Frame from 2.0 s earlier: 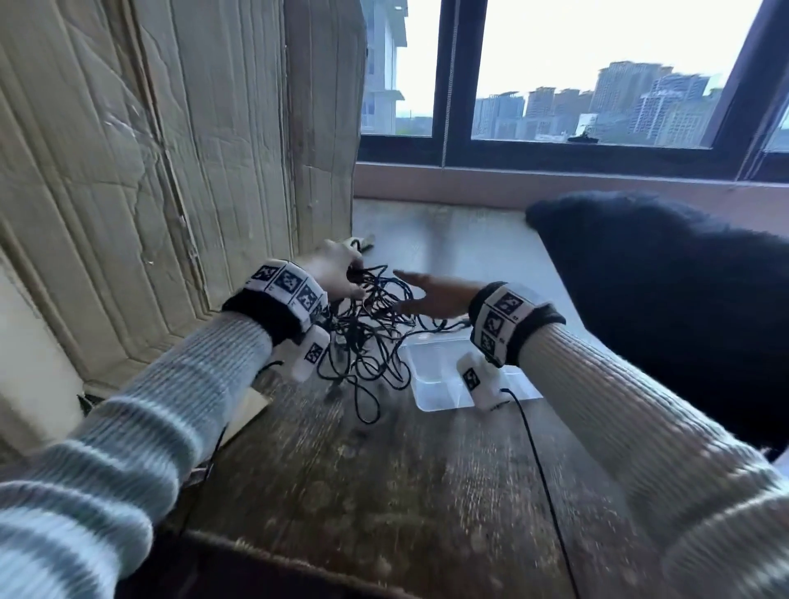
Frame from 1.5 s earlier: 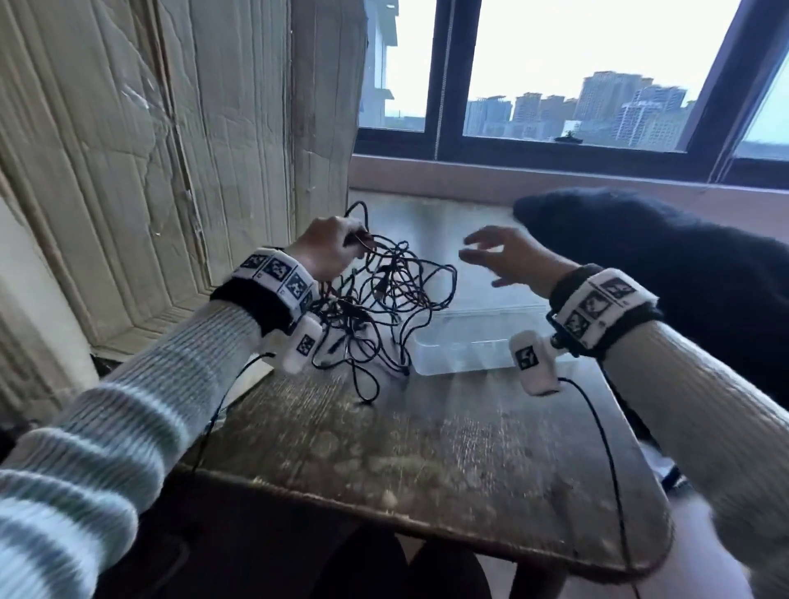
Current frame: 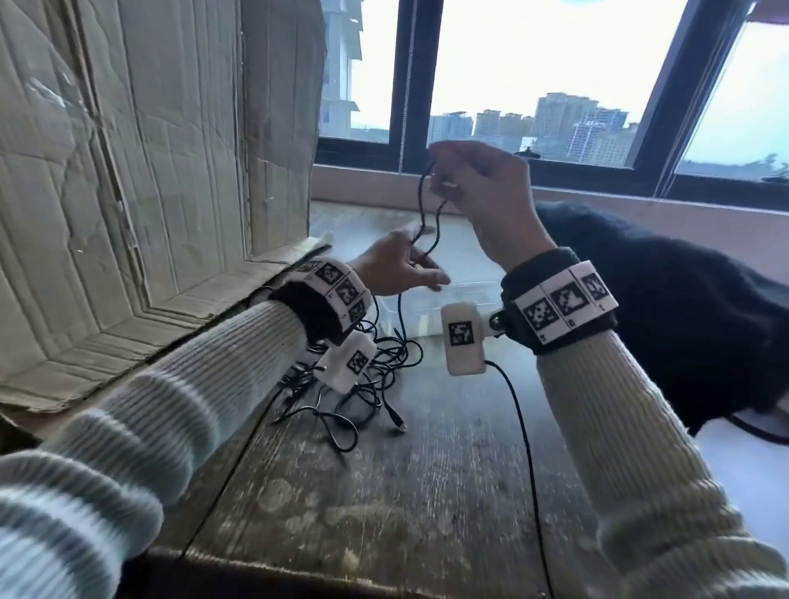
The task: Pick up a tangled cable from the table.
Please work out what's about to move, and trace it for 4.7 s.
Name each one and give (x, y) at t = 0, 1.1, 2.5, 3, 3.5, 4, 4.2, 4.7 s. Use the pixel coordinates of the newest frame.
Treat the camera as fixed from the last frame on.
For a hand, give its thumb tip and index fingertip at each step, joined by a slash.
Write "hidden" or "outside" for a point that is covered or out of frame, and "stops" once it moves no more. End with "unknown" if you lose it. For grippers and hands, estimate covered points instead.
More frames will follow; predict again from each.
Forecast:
tangled black cable bundle: (376, 352) (380, 352) (376, 350) (363, 342) (385, 350) (368, 340) (356, 339) (350, 339)
left hand: (445, 282)/(439, 260) (423, 184)/(436, 198) (409, 308)/(407, 312) (384, 263)/(391, 275) (397, 333)/(398, 347) (355, 423)/(370, 393) (331, 411)/(341, 392) (335, 410)/(341, 391)
right hand: (436, 158)/(431, 156) (375, 279)/(395, 244) (501, 179)/(496, 191) (444, 305)/(463, 324) (554, 182)/(528, 194) (525, 239)/(527, 250) (483, 320)/(497, 334) (485, 444)/(442, 359)

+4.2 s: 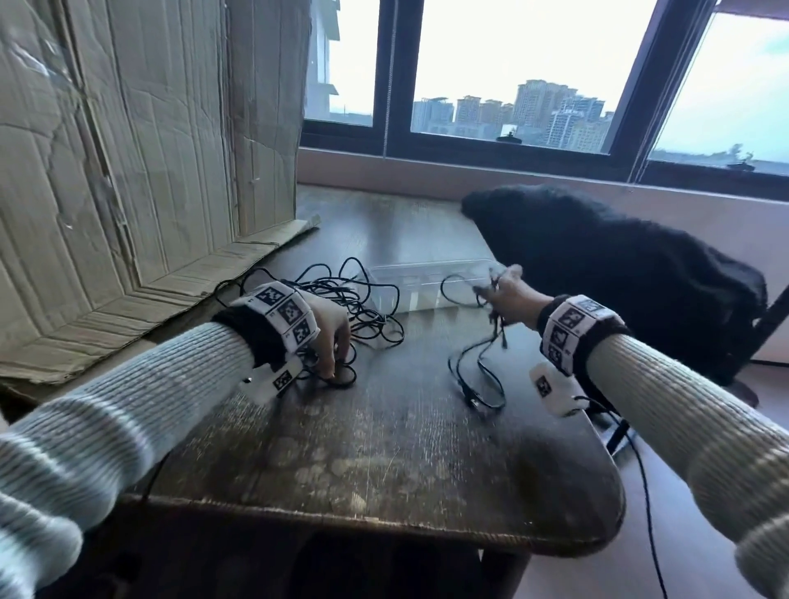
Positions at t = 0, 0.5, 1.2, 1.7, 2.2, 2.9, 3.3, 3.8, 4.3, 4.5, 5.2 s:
tangled black cable bundle: (351, 311) (346, 311) (336, 301) (331, 295) (348, 292) (332, 293) (347, 285) (361, 291) (341, 307) (342, 300) (325, 297)
left hand: (330, 378)/(338, 362) (334, 378)/(338, 362) (306, 363)/(305, 344) (321, 295)/(331, 264) (386, 263)/(359, 202) (360, 203)/(363, 225) (392, 161)/(405, 162) (397, 271)/(376, 203) (329, 260)/(344, 266) (339, 221)/(352, 219) (327, 259)/(337, 229)
right hand: (471, 292)/(484, 305) (477, 398)/(436, 326) (474, 333)/(449, 310) (361, 283)/(364, 292) (369, 216)/(370, 223) (482, 142)/(481, 139) (367, 221)/(369, 227) (400, 168)/(393, 172) (493, 92)/(487, 96) (390, 211)/(406, 225) (407, 186)/(403, 197)

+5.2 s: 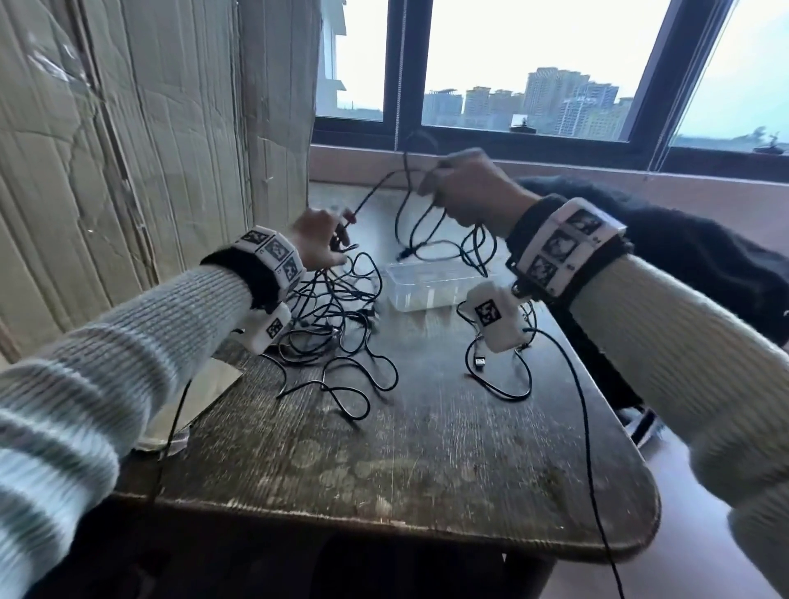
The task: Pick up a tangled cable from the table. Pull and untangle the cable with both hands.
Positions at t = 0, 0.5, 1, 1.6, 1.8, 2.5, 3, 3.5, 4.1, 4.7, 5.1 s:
tangled black cable bundle: (343, 296) (337, 300) (378, 273) (513, 310) (520, 311) (473, 334) (359, 315) (338, 299) (367, 266) (348, 281) (360, 272)
left hand: (344, 257)/(353, 227) (344, 238)/(340, 247) (410, 188)/(409, 173) (474, 327)/(483, 318) (511, 412)/(520, 401) (398, 313)/(407, 295) (333, 408)/(343, 388) (365, 241)/(363, 232) (386, 274)/(377, 268) (340, 221)/(339, 215) (358, 154)/(359, 158)
right hand: (426, 181)/(421, 193) (552, 61)/(539, 72) (375, 233)/(395, 217) (535, 248)/(552, 269) (553, 241)/(562, 273) (478, 328)/(461, 276) (443, 302)/(431, 271) (371, 240)/(371, 256) (483, 98)/(481, 99) (416, 179)/(421, 173) (371, 171)/(376, 181)

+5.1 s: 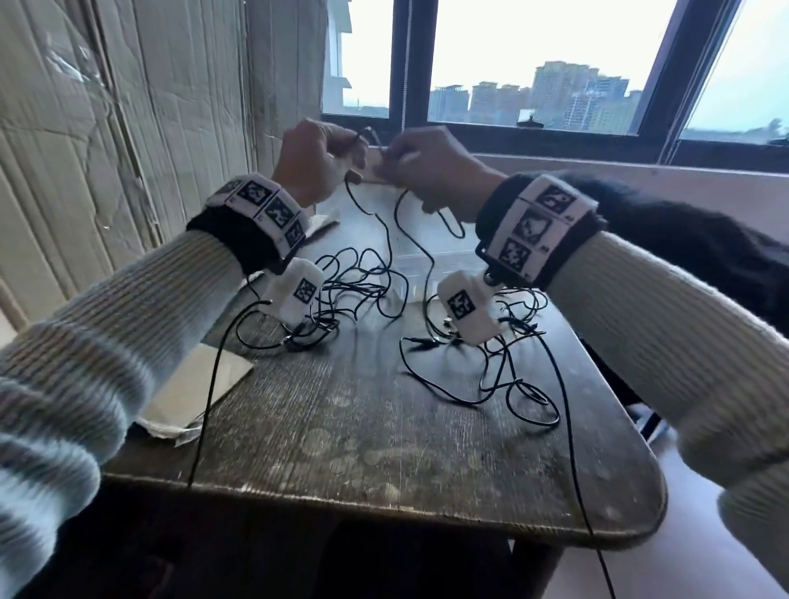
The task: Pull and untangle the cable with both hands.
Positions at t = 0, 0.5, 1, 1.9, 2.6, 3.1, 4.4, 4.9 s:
tangled black cable bundle: (367, 266) (441, 224) (479, 254) (529, 174) (603, 128) hidden (451, 330) (366, 278)
left hand: (365, 149)/(367, 153) (445, 195)/(456, 206) (498, 191)/(509, 200) (436, 289)/(430, 247) (332, 260)/(348, 254) unknown
right hand: (379, 166)/(383, 176) (519, 68)/(530, 46) (442, 286)/(455, 231) (590, 86)/(578, 82) (673, 69)/(664, 47) unknown

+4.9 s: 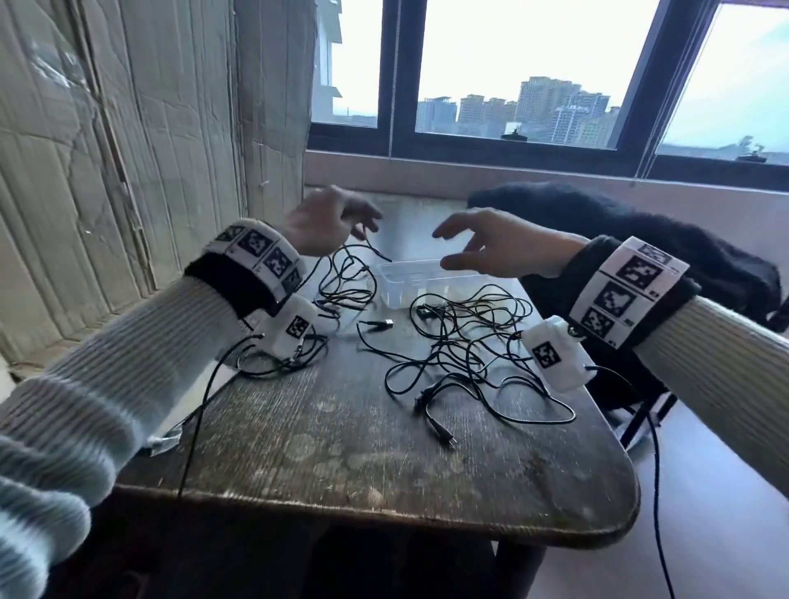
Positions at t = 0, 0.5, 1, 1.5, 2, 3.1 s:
tangled black cable bundle: (351, 284) (357, 274) (370, 250) (386, 239) (425, 230) (451, 348)
left hand: (357, 219)/(378, 217) (357, 158)/(378, 155) (359, 229)/(372, 261) (344, 212)/(353, 219) (413, 140)/(418, 142) (374, 331)/(368, 324)
right hand: (440, 262)/(435, 230) (396, 215)/(390, 231) (443, 128)/(440, 133) (512, 135)/(495, 125) (426, 166)/(427, 186) (496, 310)/(499, 321)

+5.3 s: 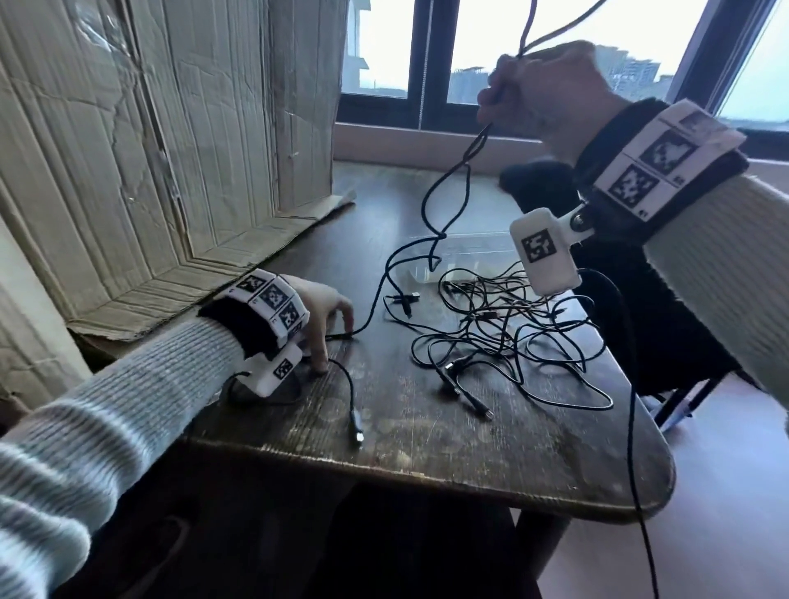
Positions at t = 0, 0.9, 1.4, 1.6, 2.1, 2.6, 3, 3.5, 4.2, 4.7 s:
tangled black cable bundle: (444, 235) (359, 296) (356, 327) (406, 327) (482, 320) (531, 316) (502, 294) (506, 287) stops
left hand: (324, 373)/(346, 330) (368, 179)/(369, 217) (334, 293)/(286, 315) (327, 283)/(253, 285) (425, 300)/(415, 287) (518, 298)/(510, 285) (517, 212)/(510, 215) (505, 217)/(513, 231) (557, 111)/(578, 107) (500, 232)/(503, 240)
right hand: (513, 81)/(509, 80) (357, 260)/(358, 275) (421, 287)/(412, 271) (471, 354)/(460, 340) (549, 381)/(532, 347) (514, 264)/(510, 263) (529, 111)/(513, 115) (660, 27)/(640, 23) (488, 210)/(502, 241) (668, 10)/(622, 42)

